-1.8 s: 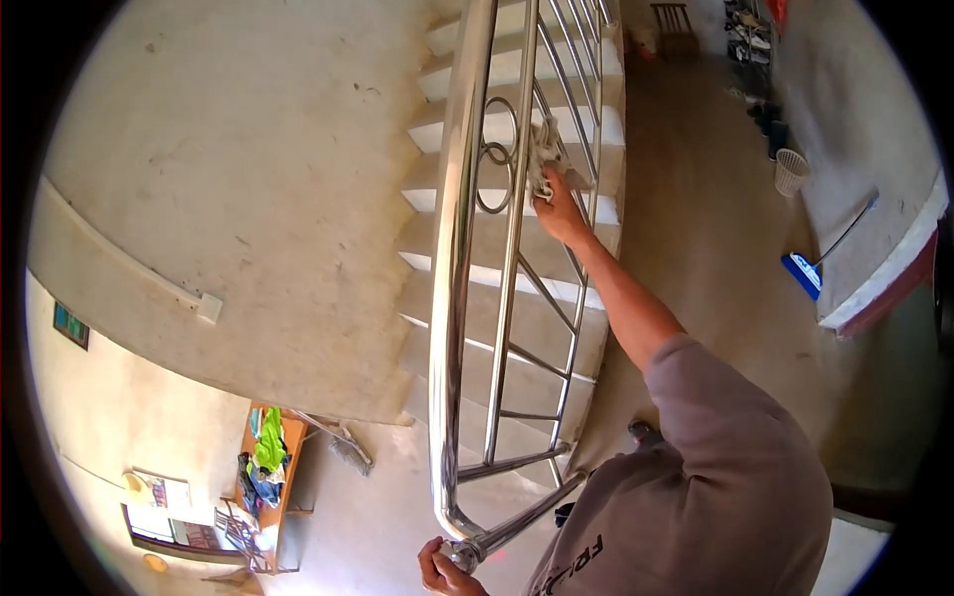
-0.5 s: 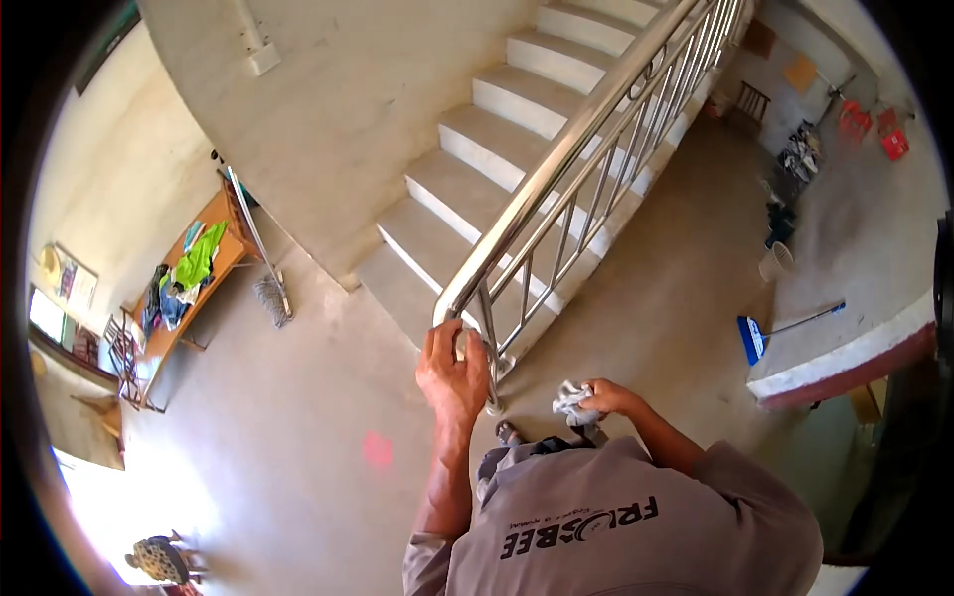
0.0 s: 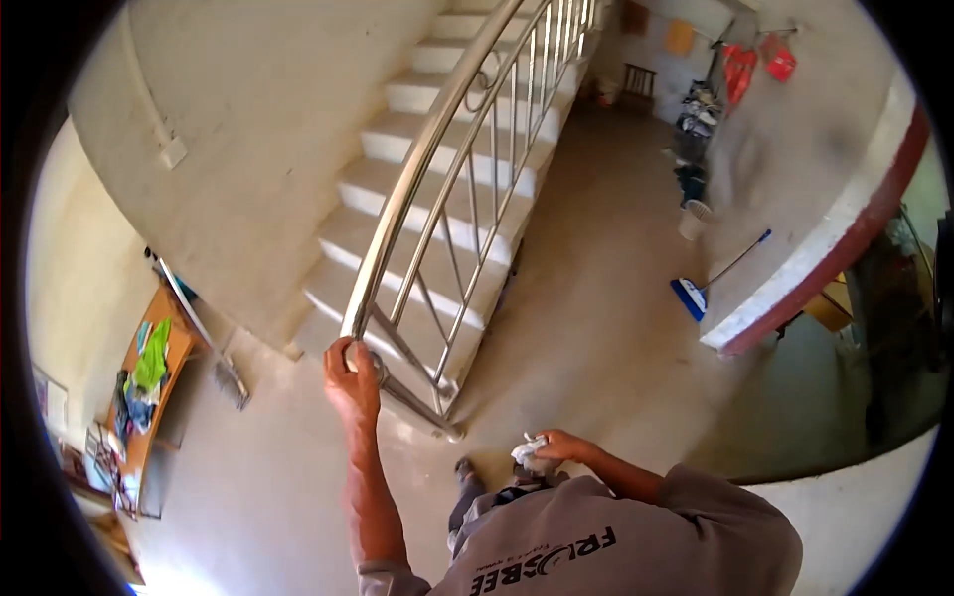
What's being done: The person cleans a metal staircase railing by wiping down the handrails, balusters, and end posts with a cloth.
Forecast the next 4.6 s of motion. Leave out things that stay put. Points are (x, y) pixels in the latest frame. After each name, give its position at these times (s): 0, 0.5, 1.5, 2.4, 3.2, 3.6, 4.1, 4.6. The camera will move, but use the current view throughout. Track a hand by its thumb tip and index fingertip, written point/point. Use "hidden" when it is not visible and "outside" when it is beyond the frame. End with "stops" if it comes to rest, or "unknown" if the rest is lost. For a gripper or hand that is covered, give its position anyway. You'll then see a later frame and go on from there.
off-white cleaning cloth: (531, 451) (402, 461) (347, 330) (385, 420) (353, 587) (314, 555) (318, 560) (266, 471)
left hand: (362, 347)/(351, 341) (366, 452)/(343, 424) (344, 318)/(356, 319) (387, 431)/(391, 427) (343, 578)/(351, 581) (307, 550)/(315, 552) (313, 553)/(321, 557) (257, 463)/(264, 466)
right hand: (532, 454)/(528, 444) (415, 478)/(411, 451) (336, 342)/(337, 328) (337, 345)/(343, 342) (366, 315)/(369, 326) (378, 310)/(380, 318) (393, 312)/(391, 318) (390, 326)/(389, 334)

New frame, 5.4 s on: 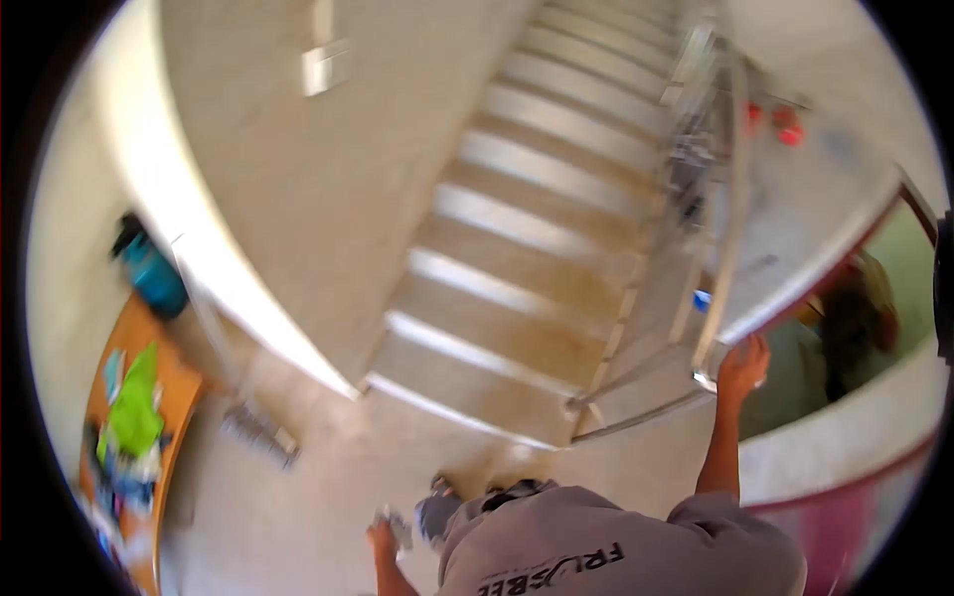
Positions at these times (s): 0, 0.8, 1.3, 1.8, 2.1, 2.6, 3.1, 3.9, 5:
off-white cleaning cloth: (395, 529) (641, 388) (746, 346) (753, 371) (749, 352) (740, 345) (690, 404) (714, 485) (644, 407)
left hand: (383, 516)/(388, 524) (496, 524)/(486, 507) (458, 536)/(450, 529) (455, 548)/(445, 540) (474, 538)/(464, 529) (549, 542)/(540, 537) (607, 561)/(596, 556) (712, 479)/(706, 469) (654, 413)/(645, 413)
right hand: (734, 351)/(746, 338) (639, 409)/(647, 382) (742, 352)/(752, 343) (751, 375)/(766, 363) (751, 350)/(753, 342) (746, 342)/(738, 335) (690, 401)/(700, 384) (739, 478)/(730, 468) (712, 204)/(702, 201)

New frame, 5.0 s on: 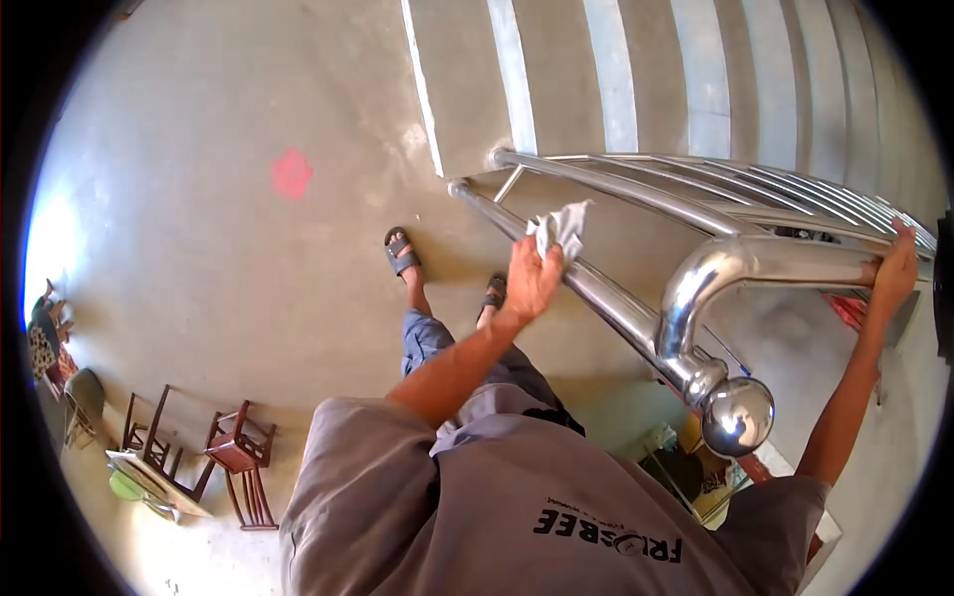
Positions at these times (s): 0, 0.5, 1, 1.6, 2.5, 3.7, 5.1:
off-white cleaning cloth: (559, 232) (630, 279) (489, 204) (469, 193) (614, 159) (572, 166) (752, 191)
left hand: (556, 254)/(550, 241) (619, 302)/(615, 269) (502, 216)/(499, 210) (479, 193)/(478, 198) (595, 169)/(592, 153) (597, 170)/(586, 163) (751, 210)/(752, 212)
right hand: (907, 233)/(895, 217) (908, 234)/(891, 224) (911, 247)/(897, 243) (916, 261)/(910, 258) (906, 245)/(894, 247) (895, 234)/(885, 235) (898, 233)/(886, 236)

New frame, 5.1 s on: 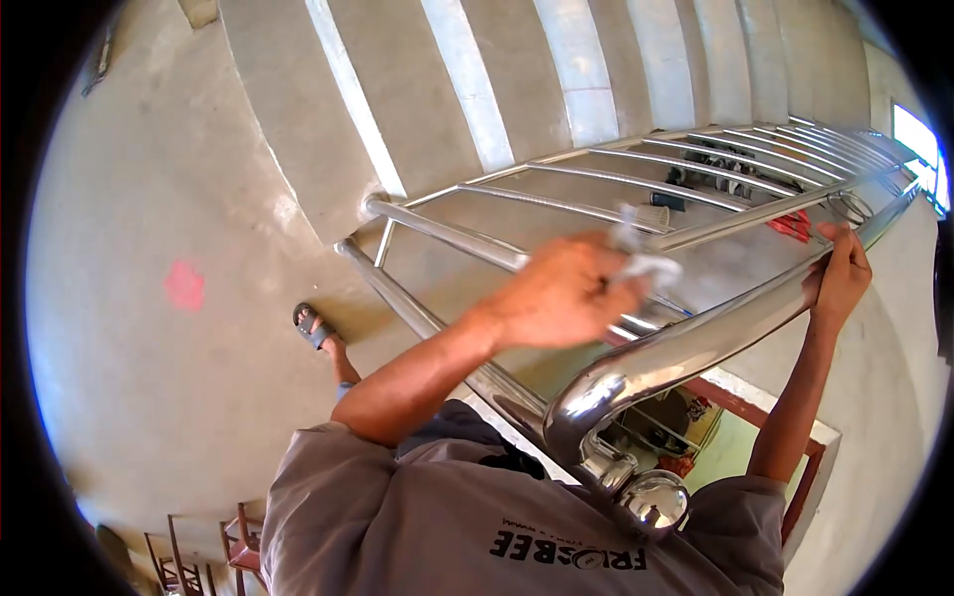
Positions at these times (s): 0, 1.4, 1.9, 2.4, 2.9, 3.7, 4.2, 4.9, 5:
off-white cleaning cloth: (638, 256) (384, 219) (407, 261) (461, 330) (564, 450) (677, 355) (552, 424) (678, 541) (620, 584)
left hand: (638, 291)/(642, 279) (389, 245)/(377, 232) (411, 289)/(401, 278) (469, 378)/(460, 353) (566, 469)/(558, 455) (649, 401)/(651, 360) (581, 443)/(558, 409) (669, 549)/(669, 528) (648, 576)/(642, 552)
right hand: (845, 225)/(827, 226) (856, 236)/(844, 230) (841, 218)/(826, 217) (833, 203)/(819, 203) (846, 236)/(822, 233) (843, 222)/(821, 231) (848, 231)/(824, 240) (863, 267)/(843, 255) (853, 391)/(846, 359)

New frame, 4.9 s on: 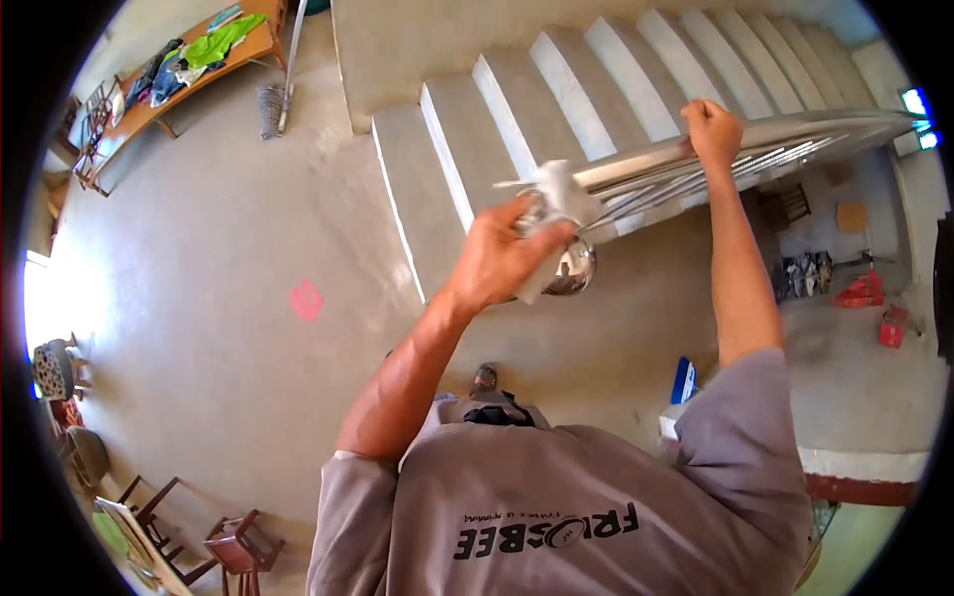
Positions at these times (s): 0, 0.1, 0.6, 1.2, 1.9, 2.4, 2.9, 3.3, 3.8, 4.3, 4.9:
off-white cleaning cloth: (555, 212) (501, 229) (590, 255) (523, 257) (519, 263) (583, 243) (529, 237) (596, 228) (546, 218) (538, 225) (505, 317)
left hand: (567, 247)/(563, 233) (536, 246)/(533, 236) (510, 275)/(497, 256) (499, 254)/(495, 234) (446, 354)/(447, 342) (444, 378)/(441, 371) (459, 366)/(454, 358) (458, 363)/(452, 356) (471, 360)/(466, 350) (475, 360)/(469, 349) (462, 354)/(458, 341)
right hand: (696, 98)/(688, 109) (688, 118)/(668, 115) (677, 224)/(675, 199) (536, 278)/(546, 237) (551, 242)/(554, 214) (667, 237)/(655, 209) (566, 226)/(546, 215) (562, 297)/(541, 257) (589, 244)/(569, 226) (572, 262)/(557, 246) (549, 295)/(534, 288)

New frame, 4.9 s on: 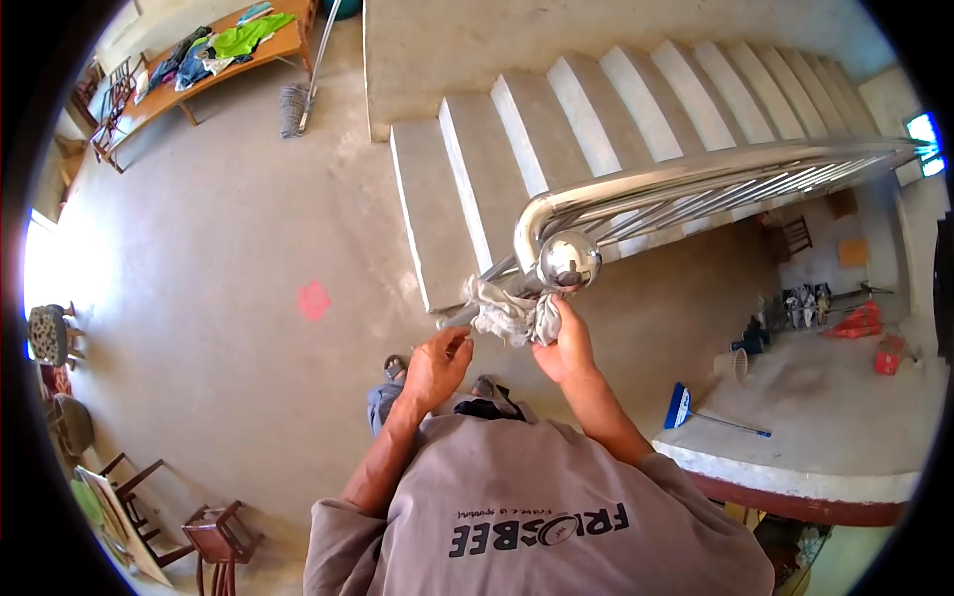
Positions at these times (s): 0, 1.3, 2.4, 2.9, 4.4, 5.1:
off-white cleaning cloth: (511, 314) (528, 225) (603, 256) (613, 180) (560, 234) (764, 190)
left hand: (469, 345)/(466, 334) (412, 331)/(415, 323) (605, 278)/(603, 242) (601, 269)/(604, 244) (592, 271)/(596, 247) (593, 270)/(598, 247)
right hand: (554, 296)/(540, 289) (557, 263)/(550, 248) (608, 264)/(599, 252) (607, 209)/(618, 187) (544, 244)/(543, 243) (733, 181)/(747, 178)

